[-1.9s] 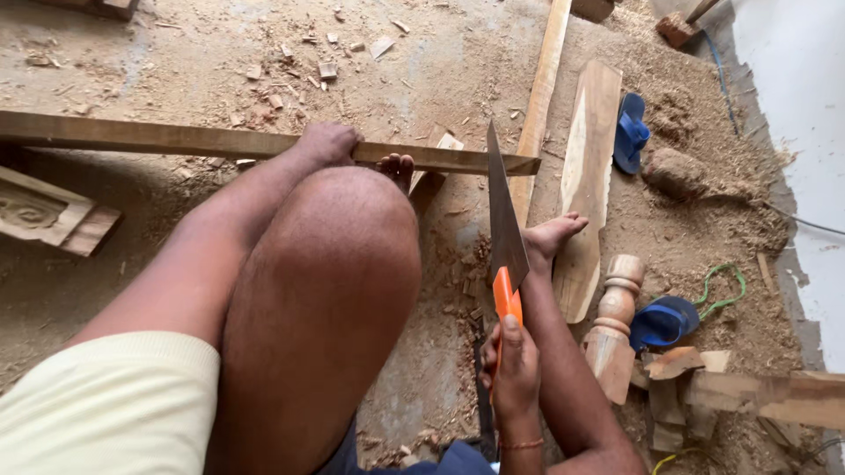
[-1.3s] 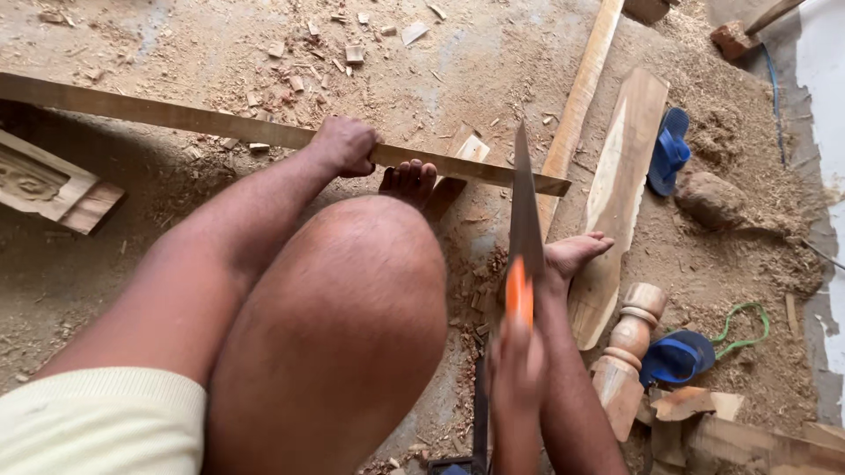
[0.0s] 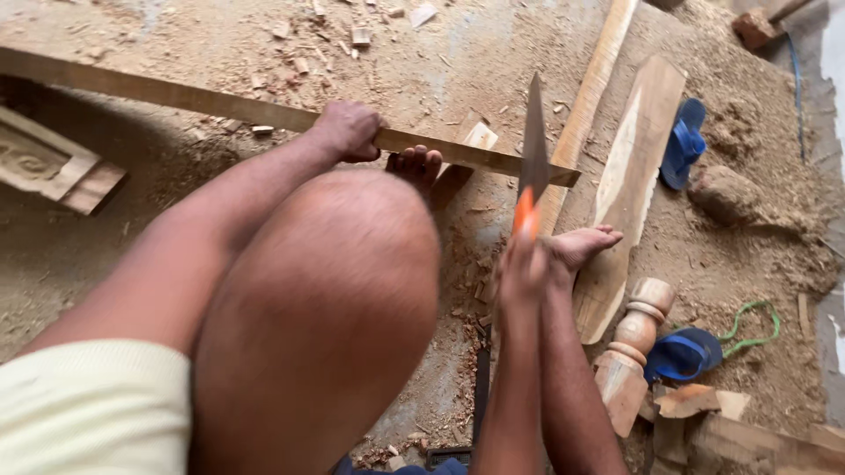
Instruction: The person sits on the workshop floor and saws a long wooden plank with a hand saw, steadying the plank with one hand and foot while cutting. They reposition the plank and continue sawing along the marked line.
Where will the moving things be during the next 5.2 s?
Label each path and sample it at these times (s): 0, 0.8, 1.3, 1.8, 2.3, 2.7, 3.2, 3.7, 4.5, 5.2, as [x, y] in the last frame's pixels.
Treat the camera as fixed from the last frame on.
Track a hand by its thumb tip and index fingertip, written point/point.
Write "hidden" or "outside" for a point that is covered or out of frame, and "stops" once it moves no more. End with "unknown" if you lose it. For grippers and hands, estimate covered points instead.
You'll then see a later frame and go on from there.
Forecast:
hand saw with orange handle: hidden hidden hidden [526, 226] [525, 230] [518, 278] [527, 232] [532, 179] [532, 182] [526, 234]
left hand: [377, 146]/[378, 136] [373, 145]/[380, 140] [375, 142]/[387, 133] [374, 145]/[383, 137] [373, 147]/[387, 136] [378, 159]/[383, 141] [365, 154]/[385, 134] [382, 153]/[389, 141] [391, 164]/[390, 137] [372, 161]/[388, 142]

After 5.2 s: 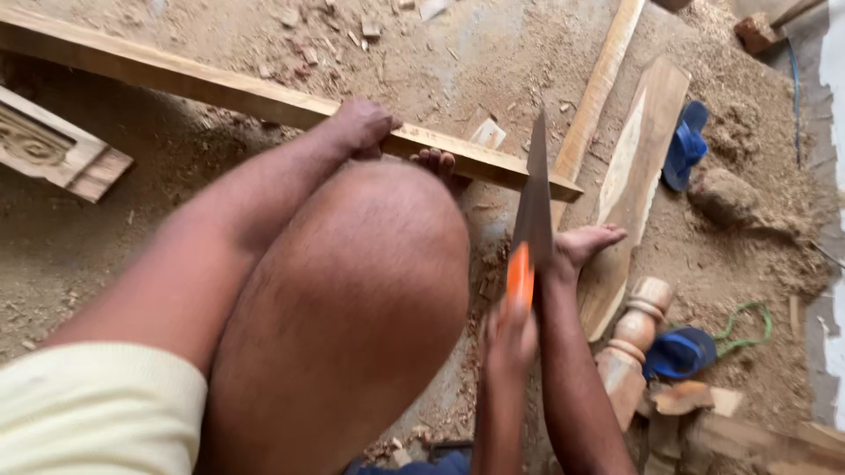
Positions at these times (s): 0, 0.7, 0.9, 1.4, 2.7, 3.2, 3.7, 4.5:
hand saw with orange handle: [531, 231] [518, 290] [538, 180] [533, 194] [513, 270] [516, 246] [475, 298] [457, 282]
long wooden plank: [271, 102] [271, 101] [275, 98] [277, 99] [273, 98] [272, 97] [292, 102] [325, 111]
left hand: [380, 154]/[396, 135] [379, 145]/[396, 136] [384, 161]/[402, 133] [390, 143]/[407, 128] [379, 152]/[400, 136] [379, 149]/[409, 119] [367, 150]/[387, 125] [401, 139]/[414, 124]
right hand: [594, 225]/[614, 204] [622, 250]/[629, 213] [579, 230]/[567, 218] [583, 230]/[573, 221] [624, 228]/[608, 215] [541, 257]/[589, 235] [563, 238]/[613, 225] [559, 237]/[602, 225]

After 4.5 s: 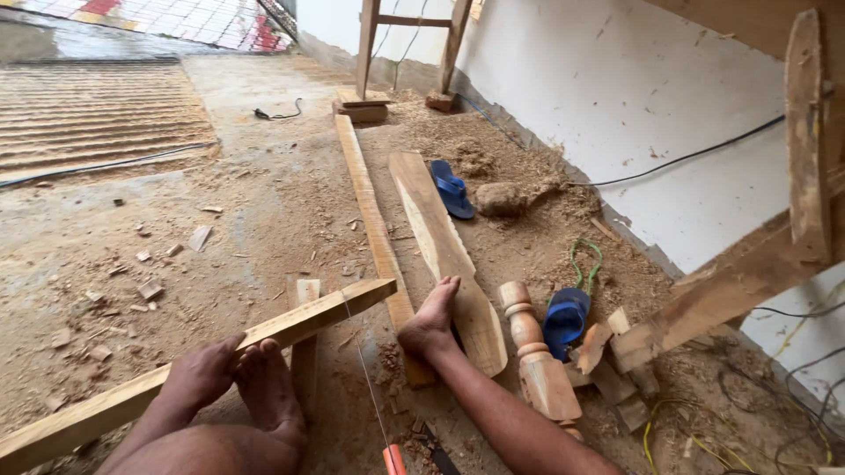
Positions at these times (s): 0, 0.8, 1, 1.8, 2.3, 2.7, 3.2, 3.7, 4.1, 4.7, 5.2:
hand saw with orange handle: [380, 422] [387, 398] [368, 341] [369, 349] [385, 378] [351, 300] [402, 390] [378, 344] [359, 297] [370, 333] [368, 300]
long wooden plank: [145, 393] [124, 404] [109, 412] [80, 428] [74, 427] [80, 422] [85, 420] [78, 422] stops
left hand: [238, 355]/[243, 334] [236, 371]/[243, 339] [236, 372]/[242, 342] [230, 365]/[225, 356] [233, 366]/[228, 354] [229, 365]/[224, 355] [237, 365]/[230, 355] [241, 365]/[235, 349] [239, 365]/[232, 354] [239, 366]/[229, 353] [242, 369]/[228, 362]
right hand: [423, 318]/[442, 285] [414, 318]/[433, 282] [460, 303]/[448, 268] [419, 315]/[438, 276] [423, 328]/[435, 283] [403, 334]/[431, 284] [449, 322]/[442, 277] [411, 337]/[433, 285] [421, 329]/[436, 280] [418, 342]/[434, 289] [425, 327]/[440, 284]

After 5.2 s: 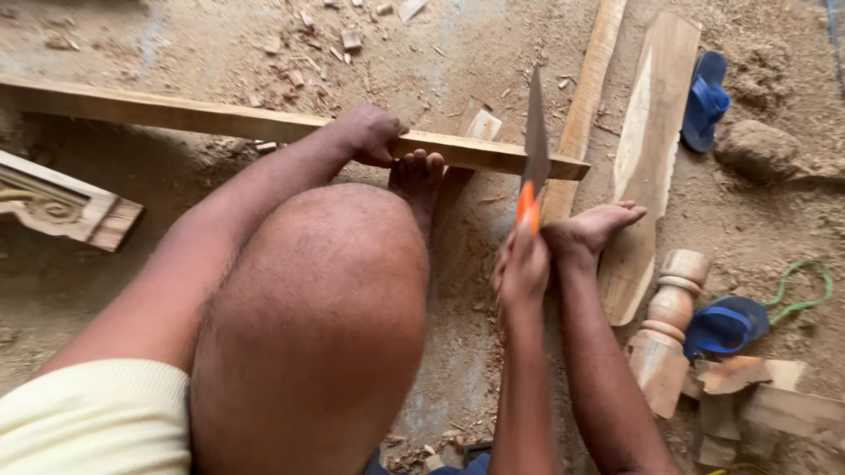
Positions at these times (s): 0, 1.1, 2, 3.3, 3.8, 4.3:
hand saw with orange handle: [535, 172] [541, 180] [538, 236] hidden hidden hidden

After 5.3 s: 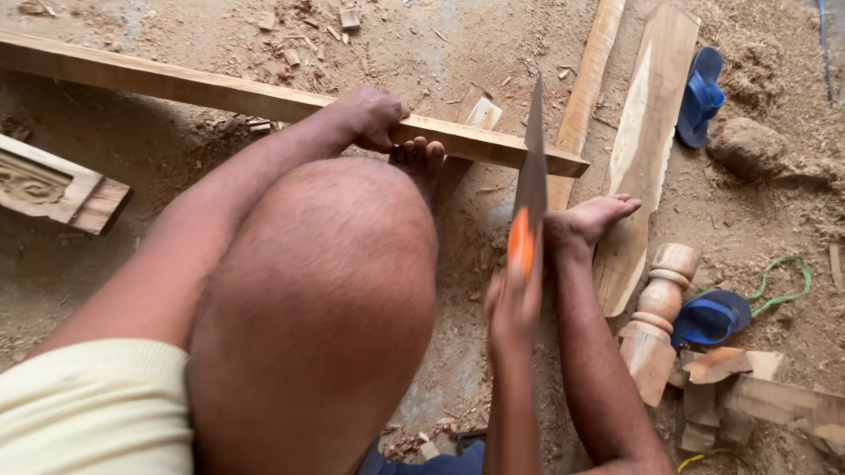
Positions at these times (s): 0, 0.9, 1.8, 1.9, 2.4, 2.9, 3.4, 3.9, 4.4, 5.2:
hand saw with orange handle: [529, 198] [515, 209] [487, 268] [485, 264] [493, 262] [501, 271] [503, 288] [512, 297] [541, 282] [543, 266]
long wooden plank: [277, 103] [288, 106] [257, 94] [256, 91] [258, 90] [253, 96] [255, 112] [270, 125] [274, 130] [266, 94]
left hand: [398, 152]/[390, 133] [393, 150]/[394, 128] [369, 128]/[360, 88] [360, 121]/[347, 104] [361, 106]/[352, 108] [366, 117]/[357, 125] [363, 133]/[354, 107] [353, 154]/[358, 123] [332, 161]/[347, 129] [356, 138]/[376, 115]
right hand: [557, 232]/[610, 199] [552, 220]/[618, 190] [696, 209]/[653, 180] [703, 214]/[661, 180] [702, 211]/[659, 190] [681, 210]/[643, 182] [670, 200]/[645, 163] [649, 175]/[658, 174] [671, 188]/[665, 167] [673, 187]/[672, 165]

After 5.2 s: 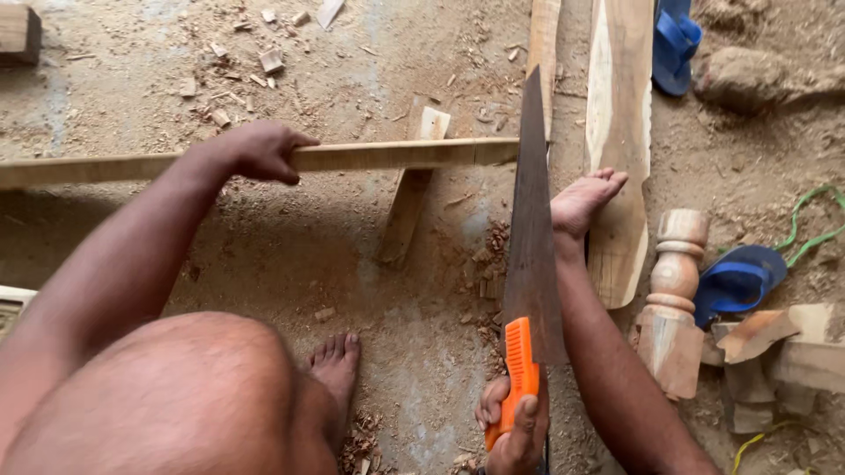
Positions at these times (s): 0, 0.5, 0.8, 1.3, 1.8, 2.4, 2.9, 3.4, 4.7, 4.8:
hand saw with orange handle: [531, 270] [515, 230] [521, 221] [488, 188] [519, 175] [525, 207] [518, 238] [484, 239] [550, 245] [523, 167]
long wooden plank: [198, 164] [205, 139] [212, 143] [211, 143] [220, 145] [199, 142] [205, 141] [176, 156] [212, 140] [206, 139]
left hand: [301, 183]/[320, 152] [327, 154]/[308, 131] [324, 161]/[320, 138] [357, 156]/[349, 132] [382, 111]/[366, 128] [390, 138]/[371, 124] [392, 155]/[374, 129] [337, 180]/[350, 116] [403, 157]/[399, 124] [402, 158]/[398, 124]
right hand: [651, 158]/[648, 130] [643, 142]/[625, 120] [608, 118]/[597, 124] [503, 244]/[502, 220] [580, 123]/[553, 145] [607, 129]/[589, 143] [615, 123]/[601, 146] [633, 141]/[567, 165] [576, 193]/[587, 163] [602, 175]/[582, 158]

